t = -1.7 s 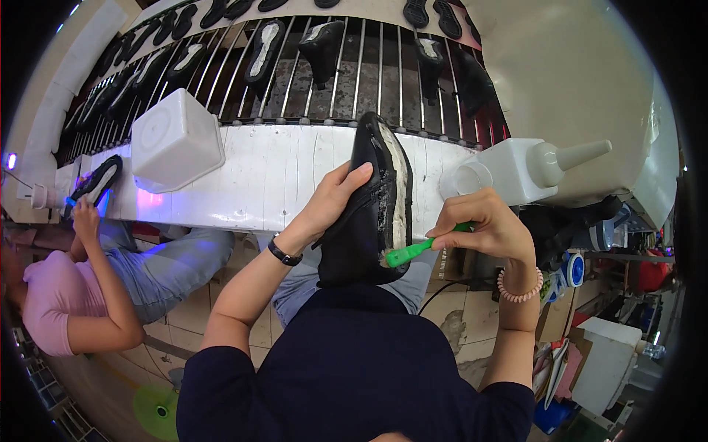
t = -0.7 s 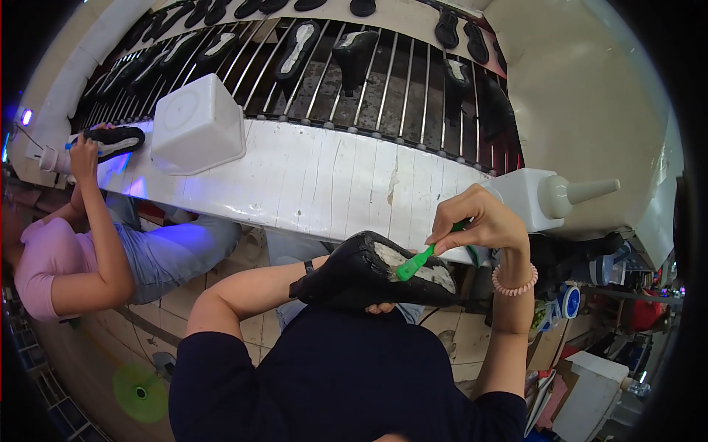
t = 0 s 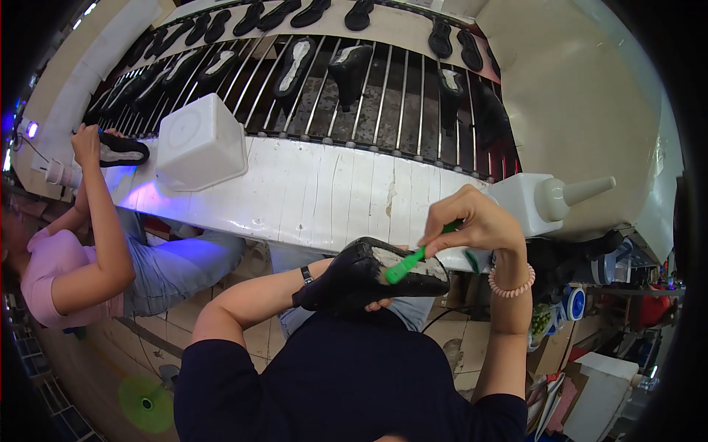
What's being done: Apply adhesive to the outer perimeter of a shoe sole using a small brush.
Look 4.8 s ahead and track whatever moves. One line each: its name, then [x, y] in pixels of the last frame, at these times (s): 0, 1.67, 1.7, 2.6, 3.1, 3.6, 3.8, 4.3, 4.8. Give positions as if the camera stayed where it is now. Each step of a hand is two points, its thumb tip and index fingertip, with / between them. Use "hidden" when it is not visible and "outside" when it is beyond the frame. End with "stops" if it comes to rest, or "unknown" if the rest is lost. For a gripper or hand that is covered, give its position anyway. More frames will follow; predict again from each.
green toothbrush: [418, 255] [423, 231] stops
black shoe with white underside: [371, 276] [395, 78] [395, 80] [404, 90] stops
left hand: [387, 248]/[404, 286] [405, 102]/[383, 75] [402, 104]/[372, 77] unknown
right hand: [430, 256]/[428, 243] [430, 230]/[416, 236] stops

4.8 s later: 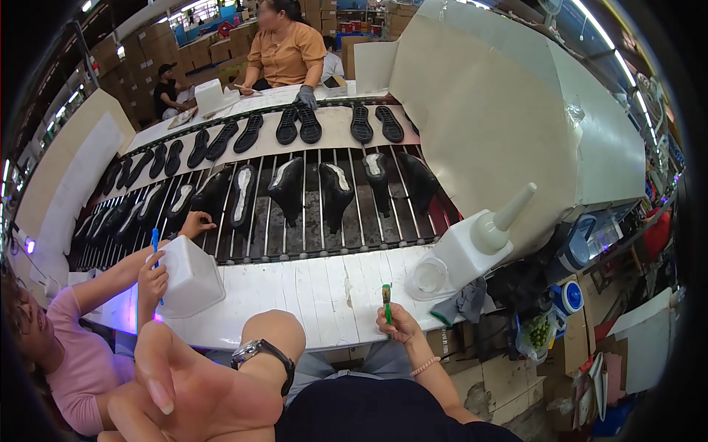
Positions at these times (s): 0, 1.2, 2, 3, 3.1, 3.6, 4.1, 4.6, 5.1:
green toothbrush: [388, 309] [400, 298] [400, 293] hidden hidden [399, 292] [400, 297] hidden hidden
right hand: [391, 304]/[381, 316] [402, 302]/[394, 310] [401, 301]/[394, 308] [398, 297]/[395, 305] [395, 296]/[392, 304] [398, 300]/[395, 308] [401, 300]/[394, 308] [404, 301]/[399, 309] [416, 298]/[415, 307]

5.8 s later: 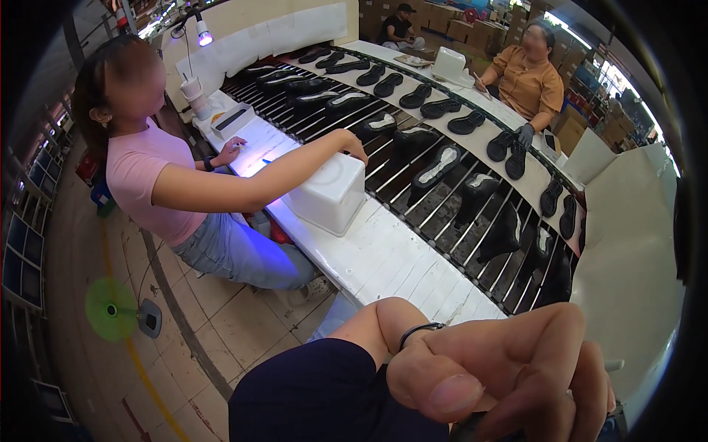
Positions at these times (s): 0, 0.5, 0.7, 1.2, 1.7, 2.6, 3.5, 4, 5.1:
left hand: outside outside/[556, 378] [588, 385]/[595, 301] outside outside unknown

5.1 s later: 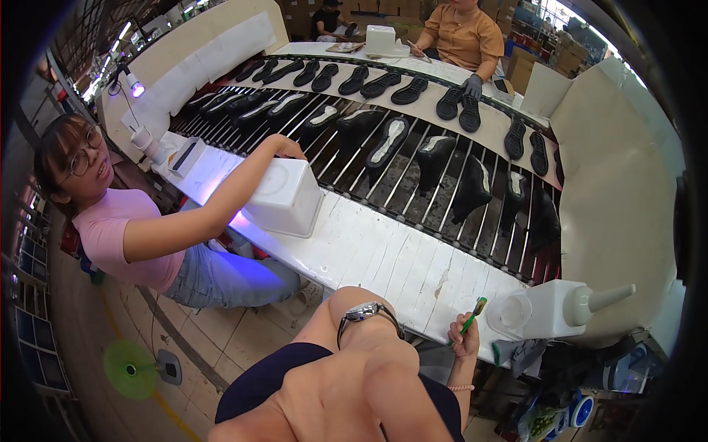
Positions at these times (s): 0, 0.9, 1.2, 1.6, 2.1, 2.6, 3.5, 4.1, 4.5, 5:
green toothbrush: [470, 320] [480, 309] [471, 318] [473, 319] [486, 305] [480, 311] [468, 322] stops
left hand: outside outside outside outside outside [494, 401]/[547, 363] [585, 393]/[620, 368] [563, 300]/[560, 305] [437, 429]/[469, 414] outside/[334, 402]

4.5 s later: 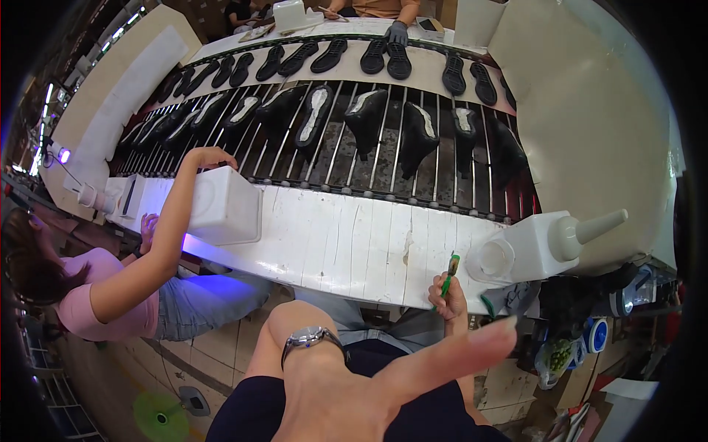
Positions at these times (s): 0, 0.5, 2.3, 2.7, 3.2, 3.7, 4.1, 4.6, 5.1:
green toothbrush: [448, 280] [446, 280] [447, 273] [448, 273] [451, 272] [454, 271] [453, 272] [449, 258] [527, 152]
left hand: outside outside [394, 411]/[399, 400] outside outside/[527, 431] outside outside [356, 281]/[377, 265] [342, 263]/[349, 253]

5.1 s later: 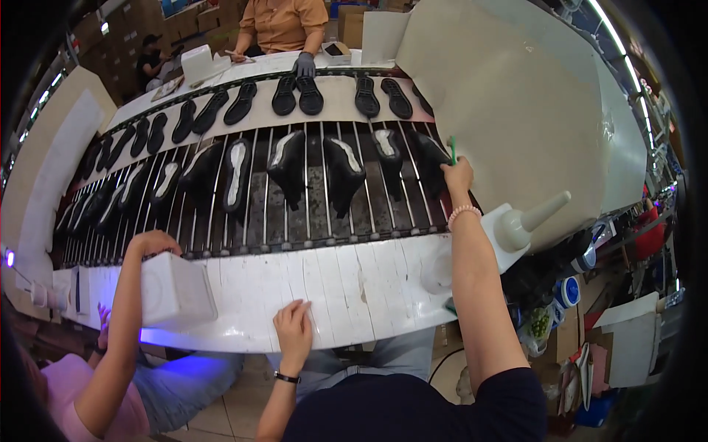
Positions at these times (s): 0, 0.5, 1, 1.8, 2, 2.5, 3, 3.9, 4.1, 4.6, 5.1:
green toothbrush: [452, 152] [451, 154] [433, 117] [458, 285] [453, 281] [452, 276] [388, 355] [391, 290] [392, 306] [391, 311] [389, 363]
black shoe with white underside: [431, 161] [428, 150] [431, 131] [334, 334] [340, 334] [353, 335] [360, 336] stops
left hand: [303, 314]/[306, 303] [303, 317]/[307, 306] [310, 308]/[306, 292] [358, 333]/[335, 301] [362, 336]/[340, 305] [374, 338]/[353, 306] [383, 342]/[348, 328] [387, 338]/[353, 330] [388, 338]/[353, 330] [387, 336]/[355, 326] [378, 336]/[356, 318]
right hand: [440, 165]/[455, 160] [433, 165]/[451, 153] [429, 146]/[432, 115] [461, 294]/[466, 290] [458, 289]/[462, 286] [454, 284]/[455, 279] [391, 355]/[389, 347] [399, 295]/[402, 297] [397, 307]/[399, 307] [398, 315]/[400, 317] [395, 364]/[395, 357]

